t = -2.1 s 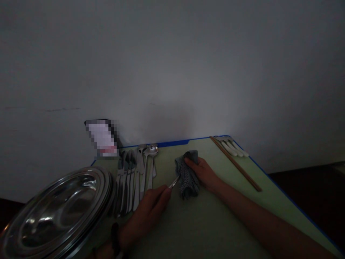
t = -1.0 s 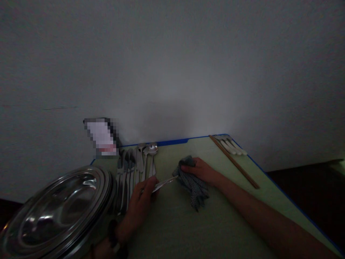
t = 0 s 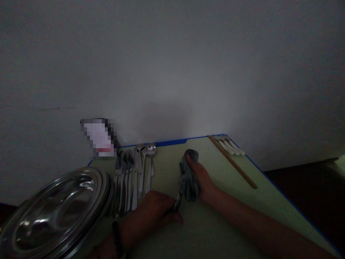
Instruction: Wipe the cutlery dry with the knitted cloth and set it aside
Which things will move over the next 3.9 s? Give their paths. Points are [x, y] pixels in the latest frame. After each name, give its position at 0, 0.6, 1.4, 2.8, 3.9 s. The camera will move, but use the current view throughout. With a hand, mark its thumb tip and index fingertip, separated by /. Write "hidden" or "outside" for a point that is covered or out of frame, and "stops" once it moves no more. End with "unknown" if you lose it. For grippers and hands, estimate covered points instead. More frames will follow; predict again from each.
round metal spoon: [180, 193] [174, 194] [175, 186] [174, 189] [176, 186]
left hand: [182, 220]/[172, 216] [171, 210]/[166, 219] [172, 206]/[167, 217] [173, 202]/[168, 215] [174, 205]/[172, 211]
right hand: [186, 155]/[184, 165] [181, 163]/[180, 153] unknown

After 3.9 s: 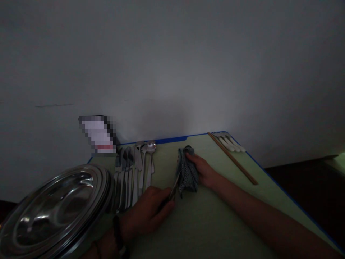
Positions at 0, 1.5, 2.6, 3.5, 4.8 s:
round metal spoon: [176, 182] [180, 186] [187, 181] stops
grey knitted cloth: [187, 170] [205, 191] [211, 183] stops
left hand: [175, 201]/[172, 207] [168, 180]/[172, 180] [174, 189]/[171, 176] stops
right hand: [184, 154]/[183, 154] [187, 190]/[190, 195] [191, 182]/[197, 187] stops

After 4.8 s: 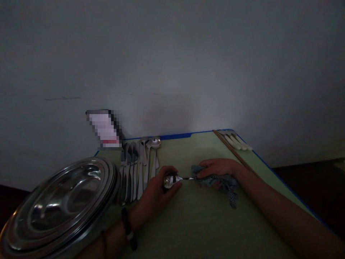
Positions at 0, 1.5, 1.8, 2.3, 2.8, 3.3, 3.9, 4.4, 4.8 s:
round metal spoon: [191, 178] [180, 180] [180, 178] [182, 177] [180, 173] [166, 168] [174, 182] stops
grey knitted cloth: [216, 181] [206, 190] [206, 188] [207, 185] [205, 185] [203, 184] [191, 157] [188, 168] [188, 166]
left hand: [178, 182]/[177, 172] [177, 183]/[178, 176] [176, 180]/[176, 174] [176, 180]/[171, 167] [171, 169]/[171, 172] [169, 169]/[173, 170] [178, 179]/[177, 190] stops
right hand: [196, 178]/[201, 184] [185, 187]/[191, 190] [187, 184]/[192, 188] [187, 178]/[195, 183] [187, 179]/[191, 183] [188, 177]/[188, 180] [200, 140]/[186, 140] [191, 159]/[188, 157] [193, 152]/[187, 153]

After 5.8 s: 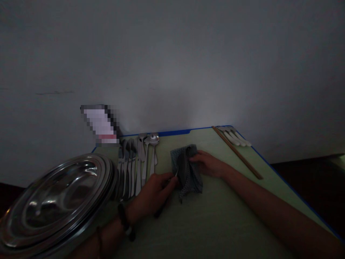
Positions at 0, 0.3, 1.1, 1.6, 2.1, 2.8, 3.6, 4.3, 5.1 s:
round metal spoon: [174, 181] [174, 181] [176, 181] [176, 181] [176, 180] [176, 179] [175, 168] stops
grey knitted cloth: [187, 169] [187, 170] [189, 172] [189, 173] [189, 173] [188, 173] [189, 156] [189, 157] [181, 162]
left hand: [177, 178]/[176, 191] [179, 180]/[174, 194] [178, 181]/[178, 193] [178, 181]/[178, 193] [178, 181]/[178, 193] [179, 181]/[178, 193] [174, 178]/[175, 165] [173, 181]/[175, 167] [176, 177]/[177, 183]
right hand: [190, 161]/[183, 157] [186, 164]/[182, 161] [188, 167]/[184, 161] [185, 167]/[182, 163] [185, 166]/[182, 162] [185, 165]/[182, 163] [188, 146]/[186, 146] [189, 147]/[187, 149] [189, 154]/[185, 152]

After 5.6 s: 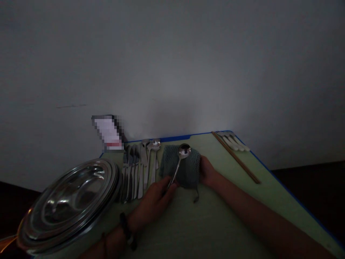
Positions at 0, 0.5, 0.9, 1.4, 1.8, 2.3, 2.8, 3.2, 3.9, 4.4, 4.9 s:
round metal spoon: [175, 175] [174, 173] [175, 183] [171, 185] [167, 176] [171, 184] [176, 174] [177, 178] [179, 178] stops
grey knitted cloth: [181, 167] [187, 159] [182, 164] [182, 164] [176, 160] [180, 161] [186, 153] [185, 155] [186, 156] stops
left hand: [177, 185]/[178, 189] [175, 182]/[177, 190] [177, 188]/[179, 193] [177, 187]/[179, 193] [171, 177]/[172, 186] [177, 186]/[177, 189] [174, 182]/[177, 195] [177, 187]/[173, 202] [177, 187]/[172, 204] [177, 190]/[172, 205] [178, 192]/[172, 206]
right hand: [189, 154]/[185, 159] [195, 150]/[188, 150] [185, 158]/[183, 153] [183, 154]/[180, 153] [184, 158]/[180, 155] [184, 154]/[181, 153] [190, 147]/[188, 148] [187, 152]/[188, 147] [188, 148]/[187, 147] stops

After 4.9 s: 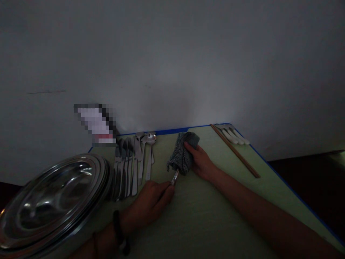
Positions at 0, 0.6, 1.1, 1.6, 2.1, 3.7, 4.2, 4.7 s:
round metal spoon: [176, 176] [176, 176] [176, 176] [176, 176] [176, 176] [174, 163] [176, 168] [175, 171]
left hand: [175, 189]/[168, 204] [175, 187]/[168, 203] [175, 188]/[169, 202] [175, 188]/[168, 203] [175, 188]/[168, 203] [165, 178]/[163, 197] [173, 183]/[168, 198] [173, 184]/[168, 201]
right hand: [184, 143]/[183, 142] [185, 143]/[184, 142] [184, 144]/[184, 143] [184, 144]/[184, 143] [184, 144]/[184, 143] [191, 145]/[186, 146] [191, 138]/[184, 143] [184, 147]/[183, 144]

